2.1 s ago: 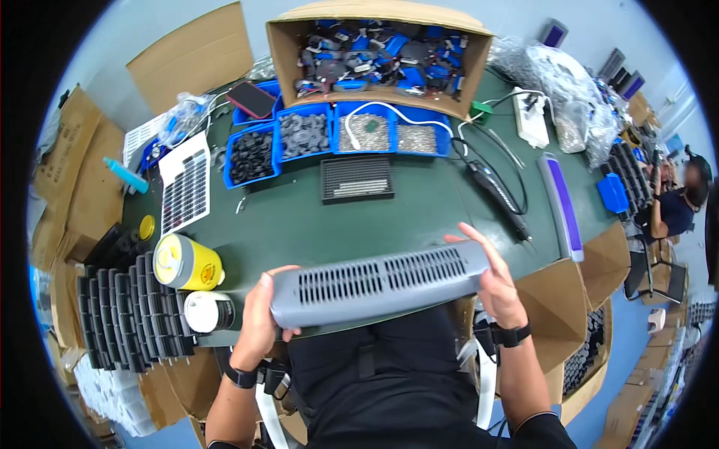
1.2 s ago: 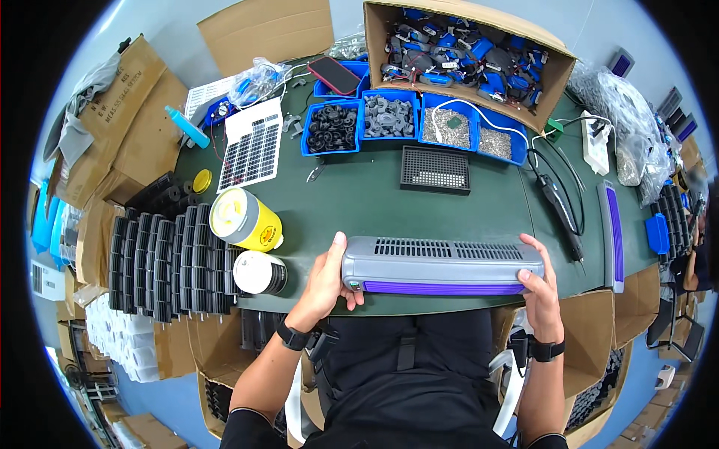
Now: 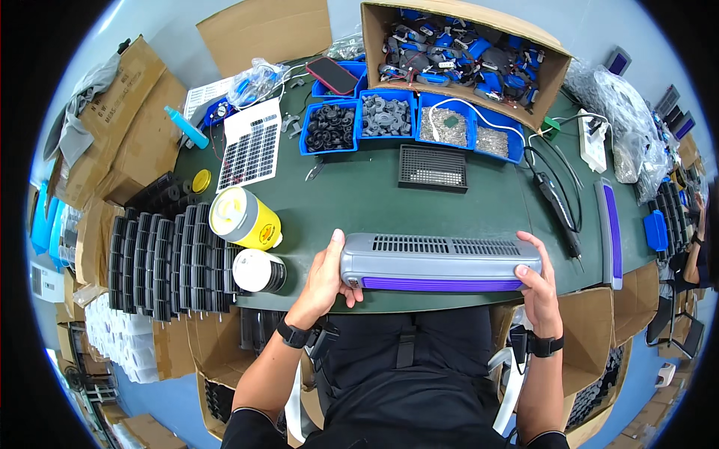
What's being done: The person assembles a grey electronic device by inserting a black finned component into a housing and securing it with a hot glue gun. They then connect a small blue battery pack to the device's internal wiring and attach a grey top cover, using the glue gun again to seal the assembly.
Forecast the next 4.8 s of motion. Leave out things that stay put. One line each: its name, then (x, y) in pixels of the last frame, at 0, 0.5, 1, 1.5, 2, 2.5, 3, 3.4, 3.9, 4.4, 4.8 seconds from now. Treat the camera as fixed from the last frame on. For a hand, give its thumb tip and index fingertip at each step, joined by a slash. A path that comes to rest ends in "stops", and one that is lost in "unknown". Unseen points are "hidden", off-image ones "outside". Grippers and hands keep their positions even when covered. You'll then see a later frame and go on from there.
grey tower fan with purple grille: (440, 263) (585, 350) (567, 336) (520, 340) hidden hidden hidden hidden hidden hidden hidden
left hand: (335, 230)/(365, 256) (463, 295)/(465, 287) (438, 271)/(438, 269) (431, 264)/(427, 269) (436, 276)/(434, 275) (382, 324)/(385, 308) (104, 384)/(102, 371) (256, 347)/(260, 346) (319, 357)/(315, 350) (324, 362)/(322, 358) (324, 356)/(325, 354)
right hand: (520, 269)/(520, 235) (649, 386)/(654, 341) (573, 339)/(587, 334) (518, 345)/(532, 337) (521, 341)/(531, 340) (566, 329)/(570, 321) (565, 345)/(548, 291) (418, 334)/(388, 295) (413, 336)/(392, 288) (414, 351)/(405, 287) (410, 347)/(398, 289)

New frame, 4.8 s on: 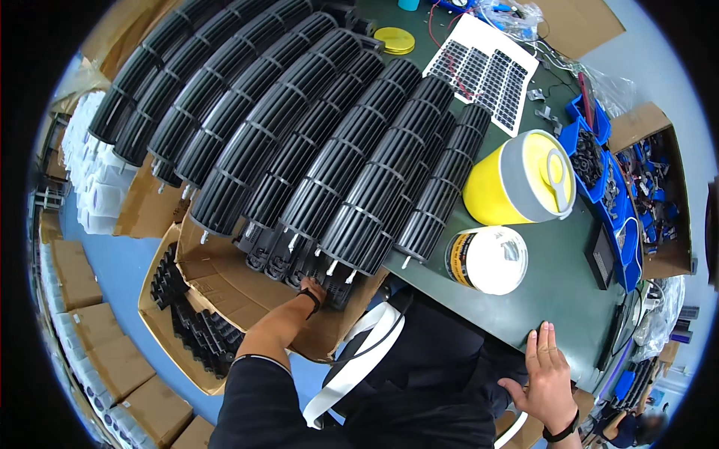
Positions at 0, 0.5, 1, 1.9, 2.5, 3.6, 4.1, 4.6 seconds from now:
grey open fan housing: hidden (317, 283) (463, 390) (598, 295) (592, 301) (595, 299) (586, 294) (585, 288)
grey open fan housing: hidden (280, 296) outside (563, 324) (569, 337) (574, 338) (565, 336) (560, 327)
left hand: (317, 295)/(318, 292) (303, 284)/(296, 276) (468, 444)/(455, 435) (610, 373)/(601, 346) (567, 303)/(578, 291) (576, 315)/(578, 298) (590, 325)/(610, 295) (353, 205)/(319, 153)
right hand: (504, 385)/(535, 336) (509, 383)/(530, 340) (505, 394)/(433, 362) (611, 350)/(604, 329) (602, 342)/(604, 328) (593, 357)/(609, 322) (598, 360)/(607, 322) (602, 356)/(617, 324)

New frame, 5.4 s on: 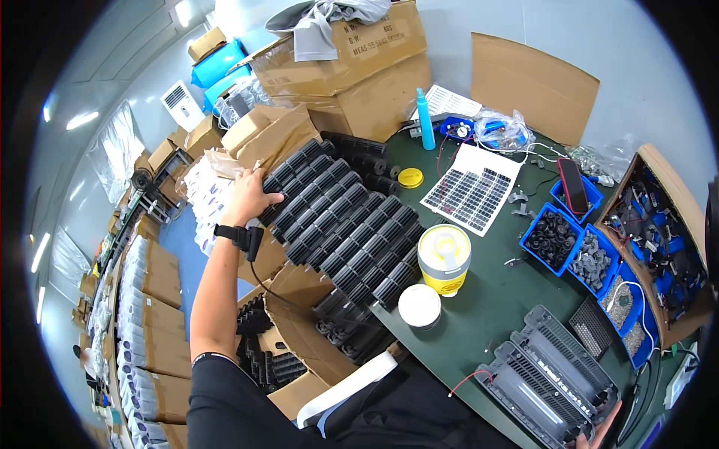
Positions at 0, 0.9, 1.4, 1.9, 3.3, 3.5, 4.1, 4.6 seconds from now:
grey open fan housing: (567, 359) (561, 364) (565, 366) (586, 374) (588, 388) (587, 387) (582, 381) (578, 378)
grey open fan housing: (537, 397) (529, 402) (537, 400) (543, 422) (557, 419) (557, 417) (551, 414) (545, 413)
black finned fan rotor: (291, 166) (289, 161) (562, 396) (553, 383) (564, 364) (566, 367) stops
black finned fan rotor: (300, 180) (307, 174) (540, 411) stops
left hand: (279, 200)/(261, 170) (265, 198)/(259, 172) (493, 389)/(538, 379) (508, 387)/(538, 356) (551, 353)/(550, 332) (553, 356)/(552, 336) (557, 366)/(555, 343) (557, 365)/(555, 345)
right hand: (585, 434)/(619, 400) (579, 436)/(613, 399) (580, 431)/(608, 399) (577, 429)/(608, 396) (565, 431)/(609, 399) (564, 433)/(608, 399) (566, 438)/(604, 399) (569, 437)/(603, 398)

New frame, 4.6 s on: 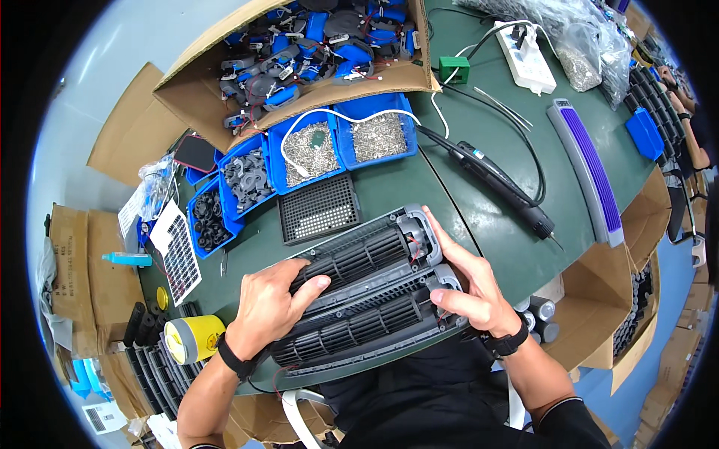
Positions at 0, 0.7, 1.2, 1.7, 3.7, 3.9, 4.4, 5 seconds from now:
grey open fan housing: (365, 330) (376, 322) (382, 321) (389, 321) (371, 313) (376, 314) (376, 313) (381, 310)
black finned fan rotor: (347, 262) (327, 266) stops
black finned fan rotor: (352, 331) (366, 323) (361, 321) (363, 318) (356, 323) stops
small black round bushing: hidden hidden hidden hidden (216, 302) (272, 346) (290, 341) (289, 341)
left hand: (323, 282)/(307, 268) (330, 355)/(317, 329) (327, 351)/(311, 325) (335, 342)/(314, 319) (215, 292)/(222, 281) (277, 345)/(278, 335) (303, 343)/(294, 333) (296, 340)/(294, 332)
right hand: (441, 299)/(429, 217) (430, 287)/(424, 214) (425, 289)/(419, 215) (439, 286)/(430, 208) (454, 282)/(441, 211) (454, 281)/(444, 207) (455, 280)/(448, 207) (459, 279)/(452, 204)

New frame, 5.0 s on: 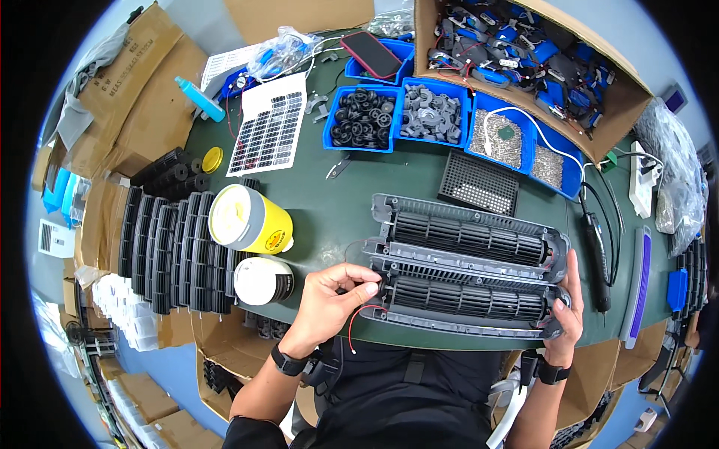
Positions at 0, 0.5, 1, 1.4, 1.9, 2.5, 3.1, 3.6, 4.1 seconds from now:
small black round bushing: hidden hidden (316, 254) (353, 218) (369, 226) (381, 224) (385, 228) stops
left hand: (374, 288)/(376, 278) (378, 285)/(376, 269) (337, 260)/(334, 230) (362, 222)/(361, 204) (361, 226)/(365, 211) (374, 232)/(370, 212) (379, 233)/(376, 216) (383, 229)/(380, 215) (404, 157)/(402, 123)

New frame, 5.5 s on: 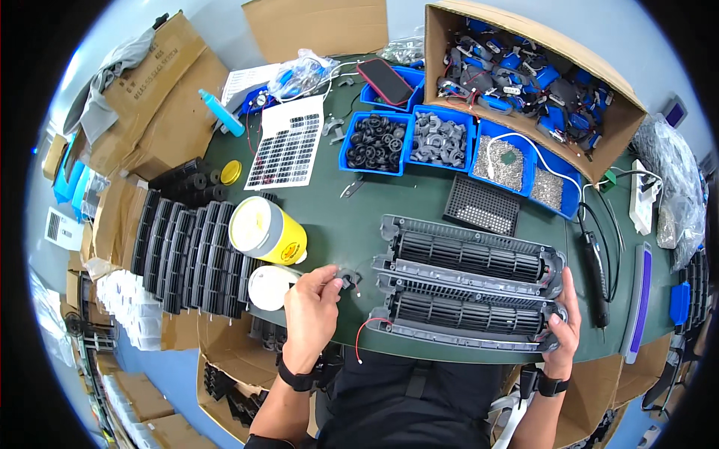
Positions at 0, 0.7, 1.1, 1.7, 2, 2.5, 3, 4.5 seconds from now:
grey open fan housing: (467, 315) (468, 317) (467, 319) (467, 320) (464, 320) (465, 319) (465, 320) (485, 313)
small grey curved bracket: (340, 280) (382, 298) (393, 303) (391, 305) (391, 305) (391, 305) (391, 305) hidden
small grey curved bracket: (354, 278) (354, 278) (354, 278) (352, 271) (349, 275) (386, 232) (396, 238) hidden
left hand: (335, 283)/(334, 271) (377, 312)/(372, 295) (389, 311)/(390, 295) (340, 275)/(348, 262) (332, 283)/(344, 269) (377, 245)/(375, 228) (388, 245)/(386, 231) (451, 290)/(463, 272)

